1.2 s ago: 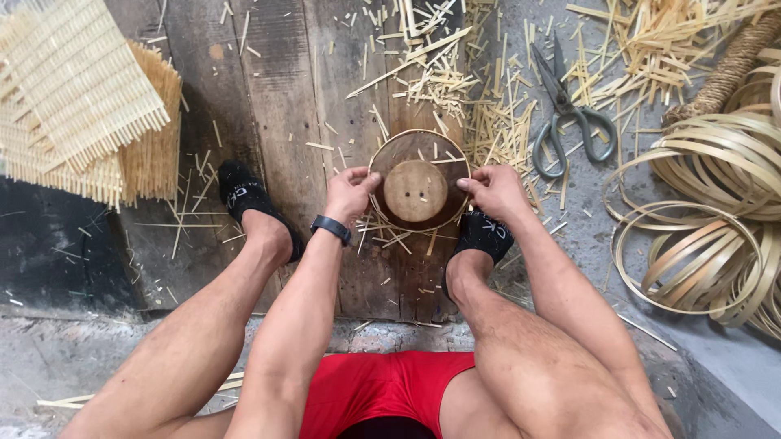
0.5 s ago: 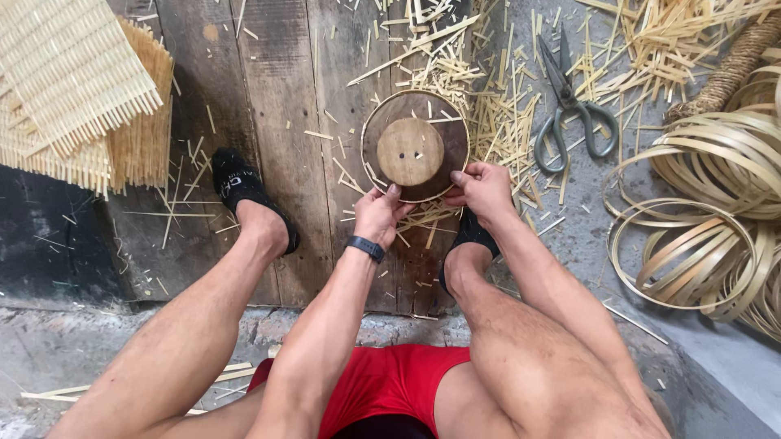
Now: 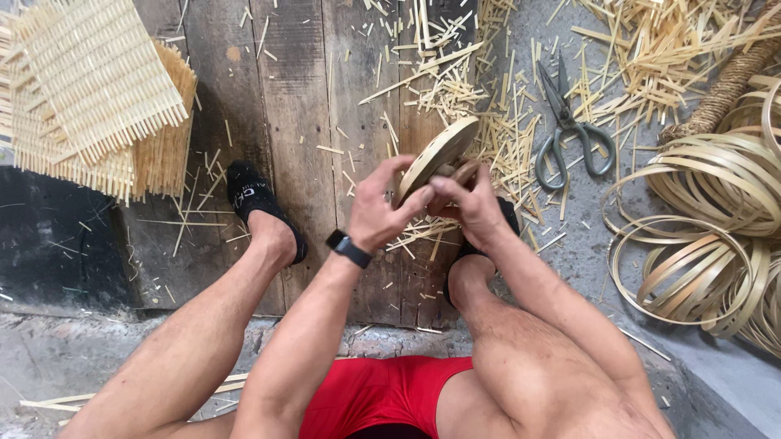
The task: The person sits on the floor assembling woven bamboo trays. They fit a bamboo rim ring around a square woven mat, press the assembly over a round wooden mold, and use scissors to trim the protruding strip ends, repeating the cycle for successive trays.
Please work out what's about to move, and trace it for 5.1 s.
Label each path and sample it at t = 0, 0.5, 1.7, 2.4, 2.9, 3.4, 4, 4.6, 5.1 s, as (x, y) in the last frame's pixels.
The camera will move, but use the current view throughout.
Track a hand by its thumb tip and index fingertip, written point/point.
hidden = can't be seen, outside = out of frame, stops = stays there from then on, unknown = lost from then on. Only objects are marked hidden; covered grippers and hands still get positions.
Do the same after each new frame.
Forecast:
round wooden mold: (449, 173) (491, 175) (407, 139) hidden hidden hidden hidden hidden hidden
round woven bamboo tray: (436, 159) (365, 161) hidden hidden hidden hidden outside outside hidden
square woven bamboo mat: (104, 76) (104, 76) (104, 76) (400, 131) (406, 151) stops
bamboo rim ring: hidden hidden hidden hidden hidden outside (474, 92) (440, 272) (326, 106)
left hand: (420, 185)/(411, 152) (312, 133)/(330, 161) (349, 122)/(333, 107) (345, 180)/(376, 158) (357, 162)/(348, 152) (315, 152)/(297, 143) (412, 102)/(431, 109) (349, 126)/(367, 209) (296, 101)/(345, 125)
right hand: (439, 182)/(456, 159) (519, 200)/(490, 166) (445, 163)/(440, 155) (489, 137)/(468, 139) (455, 160)/(458, 153) (730, 147)/(780, 141) (483, 264)/(495, 226) (372, 215)/(381, 198) (490, 91)/(476, 83)

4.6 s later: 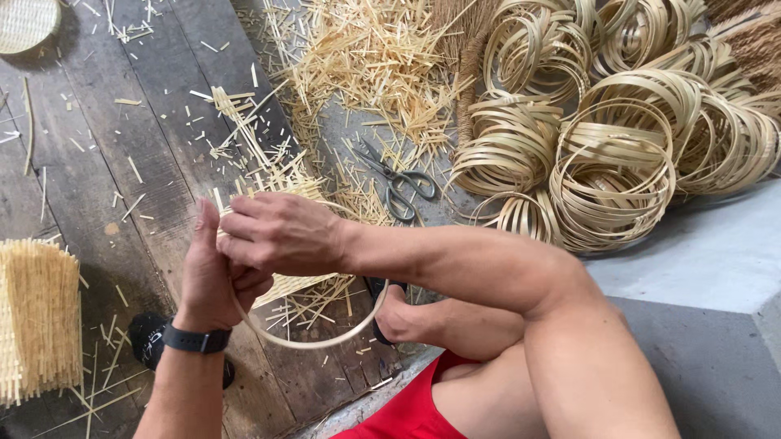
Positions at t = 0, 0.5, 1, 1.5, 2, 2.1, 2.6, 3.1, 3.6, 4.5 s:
bamboo rim ring: (307, 276) (182, 206) (251, 219) (256, 225) (226, 199) (224, 197) (275, 222) (284, 237) stops
left hand: (197, 204)/(233, 254) (158, 211)/(202, 213) (172, 199)/(187, 219) (173, 205)/(196, 220) (148, 232)/(177, 254) (146, 231)/(175, 250) (222, 236)/(216, 228) (241, 254)/(236, 248) stops
right hand: (234, 252)/(236, 238) (283, 156)/(278, 158) (293, 153)/(290, 183) (298, 158)/(305, 186) (300, 174)/(296, 207) (301, 174)/(290, 203) (315, 196)/(317, 190) (321, 213)/(322, 208) (315, 208)/(317, 205) (308, 218)/(309, 202)

